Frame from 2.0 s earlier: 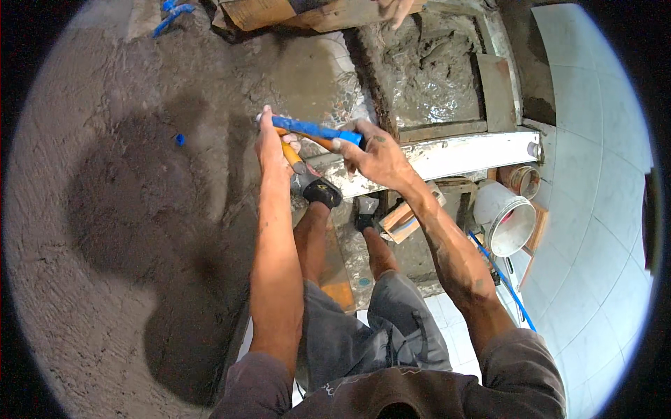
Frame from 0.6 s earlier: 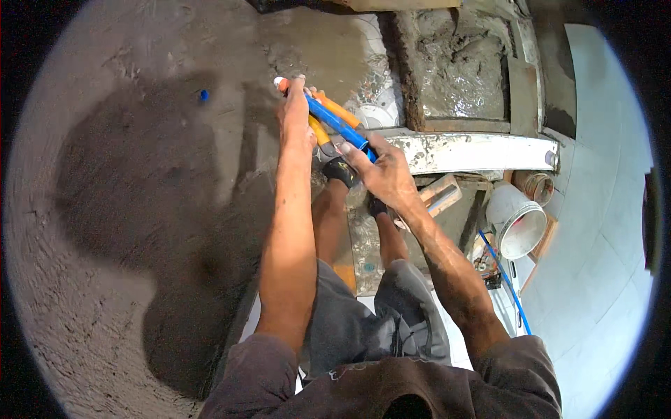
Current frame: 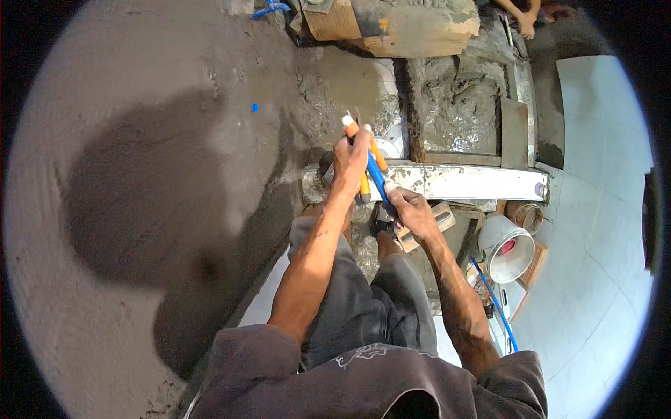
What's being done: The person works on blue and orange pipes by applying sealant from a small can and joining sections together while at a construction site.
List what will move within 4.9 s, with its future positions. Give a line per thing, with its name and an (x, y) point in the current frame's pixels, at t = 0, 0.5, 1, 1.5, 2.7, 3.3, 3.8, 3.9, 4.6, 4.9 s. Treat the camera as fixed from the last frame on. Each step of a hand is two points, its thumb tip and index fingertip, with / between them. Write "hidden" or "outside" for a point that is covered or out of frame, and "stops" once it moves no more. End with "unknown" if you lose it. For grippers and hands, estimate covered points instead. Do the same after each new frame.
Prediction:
short blue pipe: (376, 174) (403, 212) (446, 250) (460, 287) (517, 250) (503, 170) (478, 212) (487, 229) (465, 247) (427, 242)
pliers with orange-yellow handles: (369, 166) (400, 192) (449, 229) (475, 228) (520, 198) (474, 167) (458, 218) (466, 240) (448, 273) (414, 264)
orange pipe fitting with white threaded end: (350, 126) (378, 150) (442, 178) hidden (530, 174) hidden hidden hidden hidden hidden
left hand: (363, 127)/(368, 144) (398, 150)/(399, 169) (452, 179)/(447, 205) (486, 178)/(469, 206) (552, 142)/(533, 174) (512, 160)/(497, 170) (495, 193)/(481, 203) (502, 210)/(488, 220) (472, 223)/(469, 229) (427, 225)/(424, 216)
right hand: (388, 188)/(388, 209) (435, 250)/(432, 249) (448, 280)/(435, 284) (464, 321)/(443, 337) (504, 310)/(490, 295) (499, 202)/(481, 208) (480, 257)/(460, 263) (487, 265)/(467, 268) (462, 296)/(454, 278) (438, 285)/(429, 273)

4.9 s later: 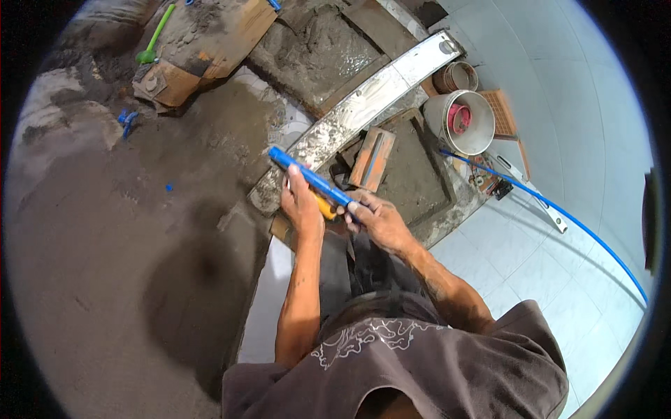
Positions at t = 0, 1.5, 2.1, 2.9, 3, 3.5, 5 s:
short blue pipe: (312, 178) (257, 139) (264, 137) (275, 112) (276, 116) (271, 127) (292, 141)
pliers with orange-yellow handles: (320, 202) (264, 131) (269, 131) (277, 126) (278, 130) (273, 144) (276, 119)
orange pipe fitting with white threaded end: hidden hidden (258, 135) (258, 113) (259, 116) (256, 128) (283, 131)
small metal sealant can: (447, 47) (448, 47) (462, 47) (386, 77) hidden hidden (340, 124)
left hand: (293, 168)/(302, 161) (244, 126)/(252, 128) (251, 126)/(259, 129) (261, 104)/(270, 104) (263, 107)/(273, 108) (262, 118)/(269, 125) (291, 128)/(286, 125)
right hand: (354, 203)/(344, 199) (451, 48)/(458, 46) (454, 43)/(462, 44) (381, 77)/(385, 69) (343, 70)/(343, 63) (257, 36)/(253, 36) (286, 135)/(280, 128)

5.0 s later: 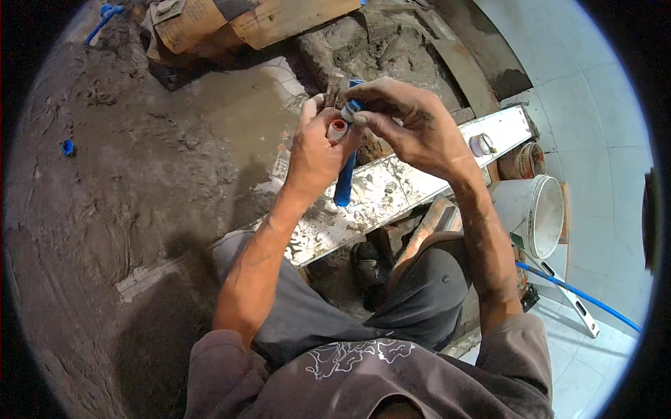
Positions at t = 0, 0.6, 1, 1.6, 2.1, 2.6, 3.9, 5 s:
short blue pipe: (347, 157) (349, 168) (341, 143) (335, 134) (325, 110) (321, 100) (288, 102) (272, 110)
pliers with orange-yellow handles: (335, 96) (344, 104) (325, 167) (342, 175) (341, 156) (355, 169) (296, 122) (274, 130)
orange pipe fitting with white threaded end: (337, 129) (349, 136) (321, 126) (317, 124) (319, 119) (319, 111) (263, 109) (243, 114)
small threaded plug with white tape: (350, 110) (356, 127) (369, 119) (327, 147) (334, 126) (331, 116) (355, 112) (335, 130)
left hand: (359, 126)/(347, 121) (358, 140)/(349, 126) (324, 106)/(336, 123) (316, 99)/(338, 109) (307, 95)/(329, 104) (308, 85)/(329, 99) (243, 93)/(260, 93) (232, 93)/(247, 92)
right hand: (366, 118)/(358, 98) (370, 135)/(362, 119) (375, 120)/(373, 118) (347, 161)/(335, 132) (345, 136)/(340, 117) (334, 125)/(336, 103) (362, 122)/(358, 102) (340, 126)/(336, 148)

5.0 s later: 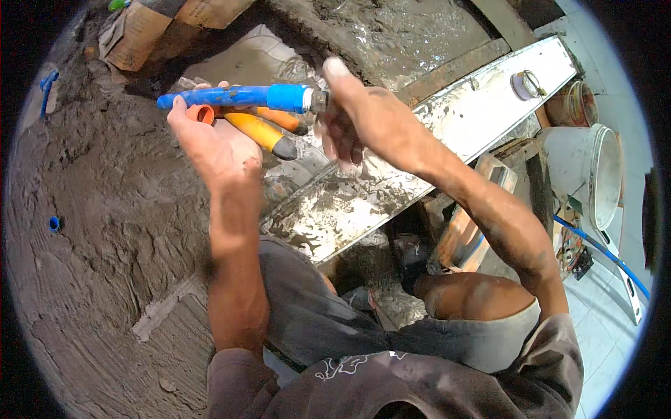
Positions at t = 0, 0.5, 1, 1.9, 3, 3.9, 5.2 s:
short blue pipe: (235, 96) (251, 84) (272, 86) (286, 121) (341, 114) (328, 138) (385, 148)
pliers with orange-yellow handles: (246, 119) (257, 103) (267, 101) (272, 96) (368, 100) (381, 110) (535, 92)
orange pipe fitting with white threaded end: (201, 115) (218, 99) (243, 101) hidden (308, 76) (326, 100) (370, 141)
small metal sealant can: (525, 86) (525, 86) (525, 86) (525, 86) (530, 87) hidden (510, 120)
round metal can lid: (530, 83) (530, 83) (530, 83) hidden (532, 84) hidden (508, 130)
small threaded plug with white tape: (316, 101) (340, 92) (363, 109) (368, 170) (380, 208) (333, 237) (388, 230)
left hand: (178, 99)/(197, 89) (192, 80)/(217, 71) (212, 78)/(242, 71) (194, 70)/(235, 67) (336, 56)/(344, 72) (354, 63)/(370, 84) (384, 107)/(390, 130)
right hand: (316, 95)/(327, 123) (337, 111)/(357, 97) (347, 105)/(365, 105) (362, 126)/(363, 178) (534, 80)/(543, 62) (475, 132)/(482, 116) (541, 84)/(542, 95)

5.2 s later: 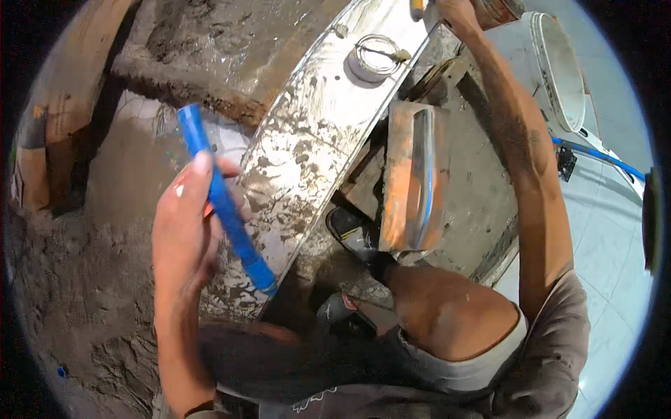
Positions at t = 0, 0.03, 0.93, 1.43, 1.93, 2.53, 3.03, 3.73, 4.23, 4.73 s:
short blue pipe: (222, 201) (242, 196) (318, 99) (359, 46) (362, 53) (354, 50) (353, 52) (360, 53) (348, 61) (349, 61)
pliers with orange-yellow handles: (423, 6) (438, 9) (430, 20) stops
orange pipe fitting with white threaded end: (201, 205) (215, 195) (304, 70) (345, 48) (343, 48) (341, 48) (339, 54) (344, 58) hidden hidden
small metal sealant can: (373, 60) (373, 60) (373, 60) (373, 80) (374, 82) (371, 80) (370, 82) (376, 84) (368, 81) (362, 81)
small threaded plug with white tape: (269, 289) (281, 286) (310, 175) hidden hidden hidden hidden hidden hidden hidden
thin applicator stick: (386, 52) (386, 52) (405, 69) (415, 79) (402, 88) (398, 86) (400, 81) (399, 91) (403, 98) (389, 90)
left hand: (192, 161)/(222, 172) (207, 154)/(234, 166) (338, 63)/(325, 75) (370, 53)/(352, 43) (363, 58)/(351, 46) (352, 57)/(343, 49) (351, 62)/(342, 56) (357, 65)/(345, 58) (354, 67)/(341, 58) (357, 63)/(345, 51)
right hand: outside/(433, 6) outside/(440, 5) (415, 54)/(419, 49) (426, 81)/(426, 75) (415, 93)/(414, 81) (424, 86)/(428, 82) (418, 81)/(418, 74) (406, 84)/(412, 82) (412, 105)/(412, 99) (402, 95)/(412, 93)

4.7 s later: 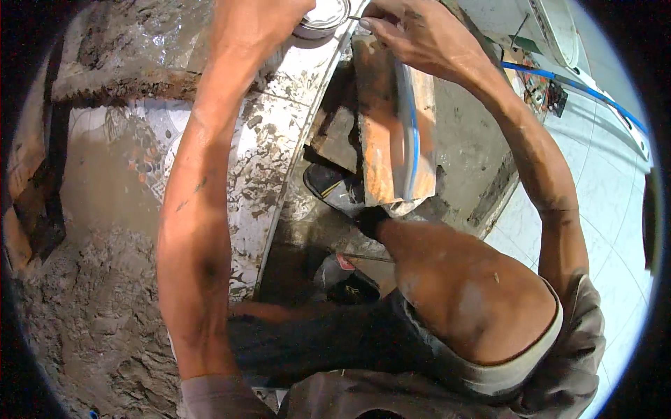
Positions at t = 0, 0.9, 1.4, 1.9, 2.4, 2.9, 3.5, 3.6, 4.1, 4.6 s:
short blue pipe: outside outside (306, 10) (292, 17) outside outside outside outside outside outside
orange pipe fitting with white threaded end: hidden outside (303, 5) (298, 8) outside hidden hidden hidden hidden hidden
round metal can lid: (325, 9) (325, 9) (325, 9) outside outside outside outside outside outside outside
small threaded plug with white tape: hidden hidden (189, 91) (173, 90) (186, 42) (203, 4) (185, 31) (195, 38) (215, 27) (225, 15)
thin applicator stick: (354, 19) (351, 21) (341, 26) (341, 23) (344, 26) (357, 19) outside outside outside outside
left hand: outside outside (321, 22)/outside (319, 20)/(297, 5) outside outside outside outside outside outside
right hand: (372, 24)/(384, 20) (366, 25)/(359, 22) (351, 27)/(345, 40) (352, 29)/(350, 39) (357, 32)/(354, 41) (373, 26)/(366, 39) outside/(375, 1) outside/(371, 2) (356, 3)/(356, 7) (359, 1)/(358, 3)

